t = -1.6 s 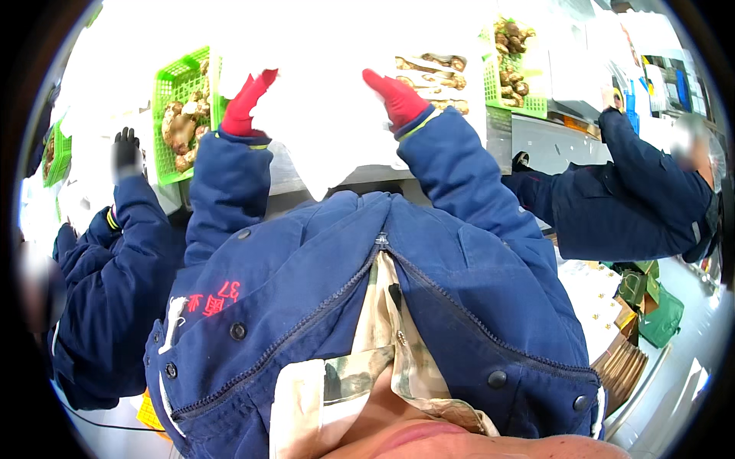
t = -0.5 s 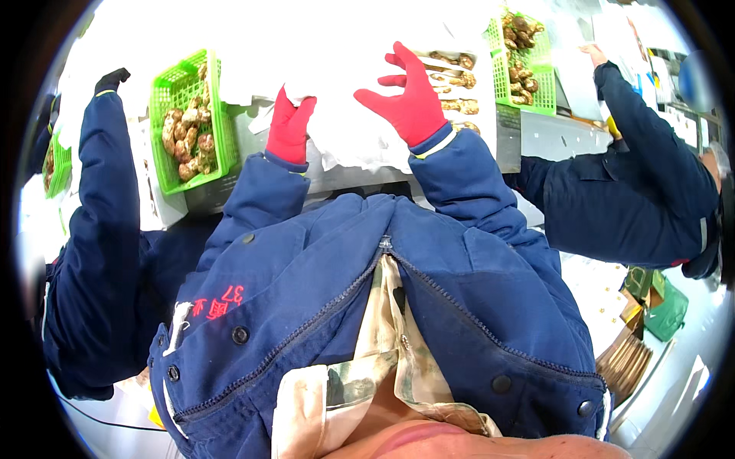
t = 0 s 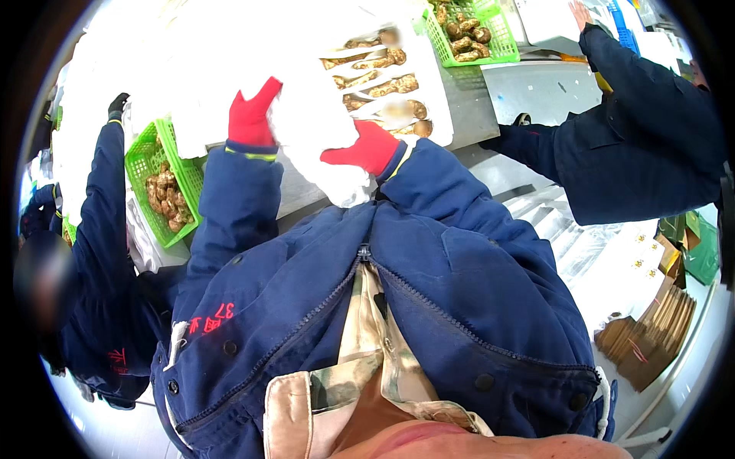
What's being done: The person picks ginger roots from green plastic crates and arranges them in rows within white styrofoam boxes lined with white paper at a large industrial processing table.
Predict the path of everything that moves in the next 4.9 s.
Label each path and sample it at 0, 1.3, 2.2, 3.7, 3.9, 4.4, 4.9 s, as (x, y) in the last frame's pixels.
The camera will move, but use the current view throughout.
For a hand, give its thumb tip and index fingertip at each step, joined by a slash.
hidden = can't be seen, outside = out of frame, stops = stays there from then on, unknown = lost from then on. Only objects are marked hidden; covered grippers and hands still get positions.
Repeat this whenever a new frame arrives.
crumpled white paper sheet: (316, 143) (380, 104) (375, 116) (362, 111) (371, 109) (372, 98) (372, 98)
left hand: (282, 80)/(285, 70) (384, 89)/(382, 56) (365, 104)/(364, 64) (362, 119)/(345, 80) (361, 119)/(343, 82) (361, 116)/(346, 77) (362, 104)/(353, 73)
right hand: (327, 153)/(324, 135) (378, 153)/(365, 128) (380, 116)/(365, 61) (367, 120)/(353, 70) (366, 118)/(348, 67) (428, 56)/(435, 51) outside

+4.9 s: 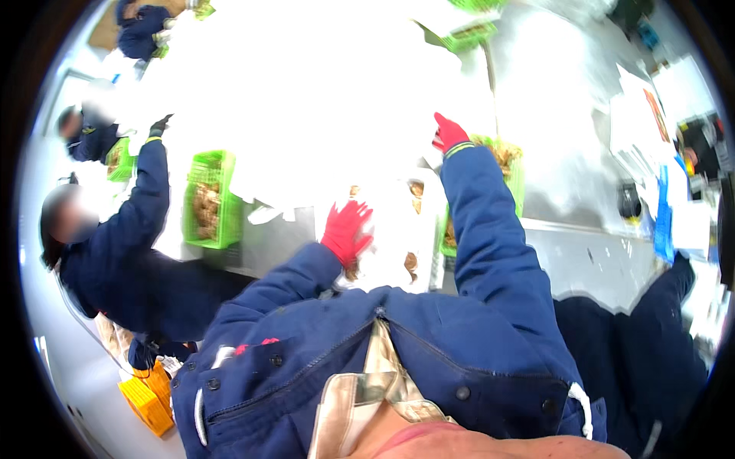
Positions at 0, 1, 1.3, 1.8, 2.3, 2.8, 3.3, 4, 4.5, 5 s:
white styrofoam box: (393, 135) (396, 128) (447, 108) (533, 95) (513, 124) (556, 127) stops
left hand: (377, 234)/(379, 207) (360, 243)/(367, 221) (361, 238)/(368, 218) (357, 238)/(366, 219) (357, 241)/(364, 223) (291, 157)/(291, 151) (249, 103)/(247, 101) (248, 100)/(245, 106) (248, 93)/(247, 93) (230, 91)/(227, 95)
right hand: (448, 113)/(447, 115) (437, 114)/(440, 119) (479, 80)/(486, 78) (554, 104)/(565, 103) (552, 127)/(560, 116) (387, 209)/(381, 182) (356, 246)/(359, 235) (340, 236)/(344, 222) (344, 233)/(348, 216) (340, 232)/(344, 214)

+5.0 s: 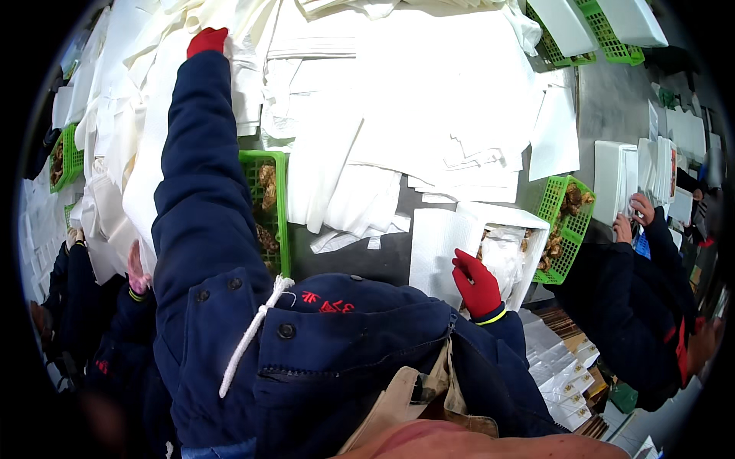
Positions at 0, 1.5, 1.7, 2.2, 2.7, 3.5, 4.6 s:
long white embossed paper sheet: (201, 29) (479, 291) (458, 250) (490, 183) (507, 220) (507, 258) (513, 260)
left hand: (229, 28)/(221, 35) (461, 228)/(464, 189) (463, 145)/(475, 96) (496, 60)/(529, 51) (463, 190)/(457, 149) (467, 278)/(473, 261) (462, 289)/(468, 278)
right hand: (457, 273)/(459, 253) (512, 316)/(508, 292) (483, 311)/(479, 281) (496, 245)/(492, 233) (529, 253)/(525, 240) (525, 272)/(526, 253) (523, 278)/(526, 269)

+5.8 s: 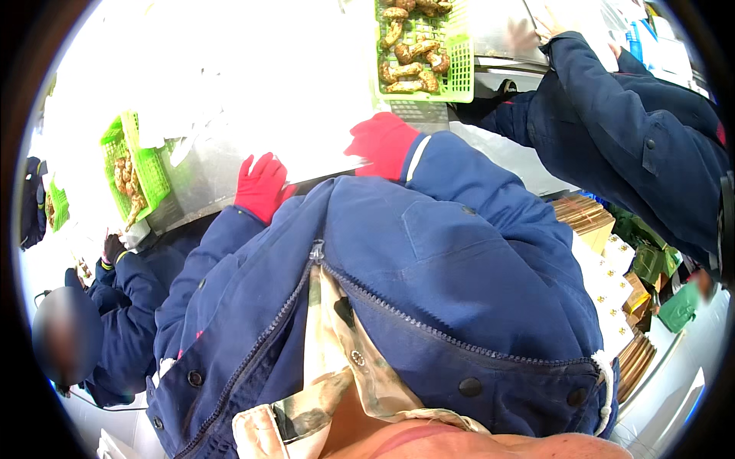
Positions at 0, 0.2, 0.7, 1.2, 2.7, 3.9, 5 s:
long white embossed paper sheet: (304, 98) (302, 101) (302, 101) (302, 101) (302, 101) (302, 101) (296, 67)
brown root with a round cap: (411, 50) (409, 52) (458, 18) (423, 39) (399, 56) stops
brown root with a tapered stem: hidden hidden hidden hidden outside (284, 163) (296, 161)
left hand: (287, 187)/(282, 170) (287, 188)/(284, 168) (279, 185)/(283, 171) (278, 182)/(284, 169) (283, 194)/(282, 178) (267, 181)/(260, 165) (281, 143)/(278, 120)
right hand: (360, 160)/(352, 146) (421, 65)/(414, 51) (458, 38)/(464, 28) (414, 49)/(425, 36) outside (305, 160)/(296, 148) (331, 129)/(325, 111)

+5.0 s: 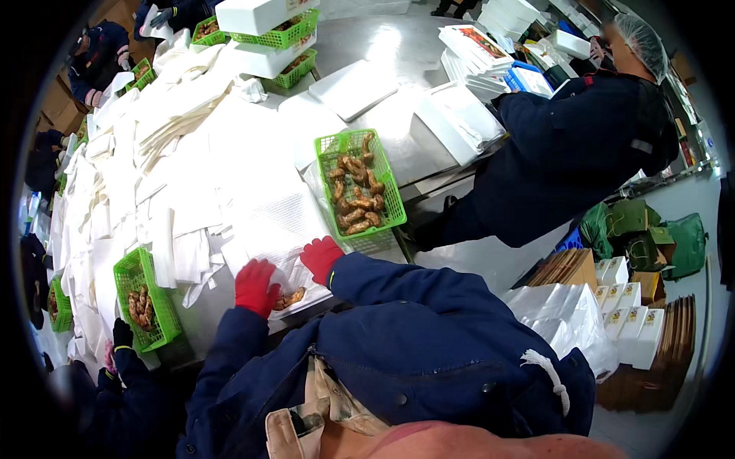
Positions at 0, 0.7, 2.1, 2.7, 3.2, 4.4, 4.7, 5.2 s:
long white embossed paper sheet: (278, 227) (278, 233) (296, 244) (298, 249) (296, 243) (291, 243) stops
curved brown root with a cap: (362, 225) (362, 225) (362, 225) (362, 227) (317, 278) (318, 282) (316, 271) (323, 282)
left hand: (277, 288)/(272, 270) (285, 283)/(283, 280) (287, 301)/(283, 286) (299, 297)/(297, 287) (293, 299)/(292, 291) (302, 297)/(300, 284) (306, 297)/(305, 290) (310, 298)/(310, 295)
right hand: (313, 274)/(306, 260) (316, 279)/(313, 272) (364, 209)/(363, 203) (368, 225)/(368, 209) (322, 279)/(323, 264) (335, 282)/(325, 264) (329, 274)/(321, 255) (337, 282)/(325, 268)

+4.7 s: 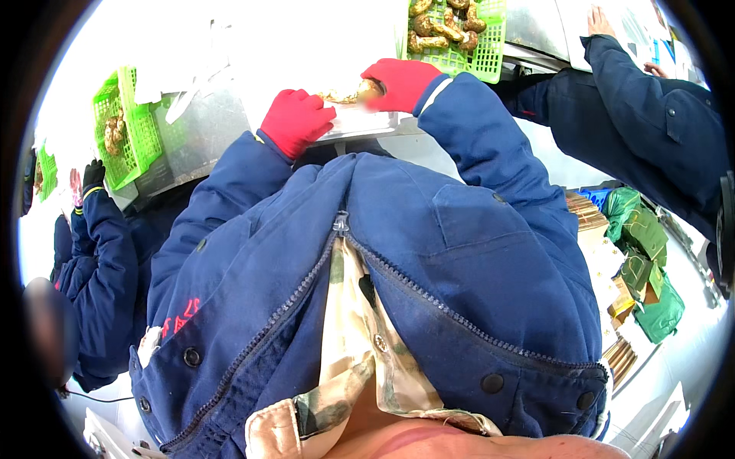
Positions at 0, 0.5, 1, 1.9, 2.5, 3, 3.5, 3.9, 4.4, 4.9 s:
long white embossed paper sheet: (335, 55) (331, 59) (328, 55) (325, 52) (336, 40) (338, 9) stops
curved brown root with a cap: (353, 94) (357, 111) (351, 105) stops
straight brown root with a round cap: (427, 42) (427, 42) (427, 42) (427, 42) (427, 42) (427, 42) (401, 26) (316, 84) (315, 72) (295, 96)
left hand: (327, 122)/(329, 114) (331, 125)/(332, 121) (303, 108)/(304, 96) (291, 94)/(292, 92) (294, 118)/(296, 108) (281, 123)/(278, 109) (268, 117)/(271, 113) (277, 118)/(280, 108) (284, 110)/(285, 100) (276, 122)/(279, 108)
right hand: (368, 103)/(365, 75) (374, 116)/(364, 93) (364, 103)/(358, 75) (356, 84)/(354, 80) (347, 119)/(350, 104) (445, 36)/(446, 30) (414, 43)/(415, 40) (344, 88)/(342, 81) (351, 79)/(349, 68) (325, 96)/(322, 84)

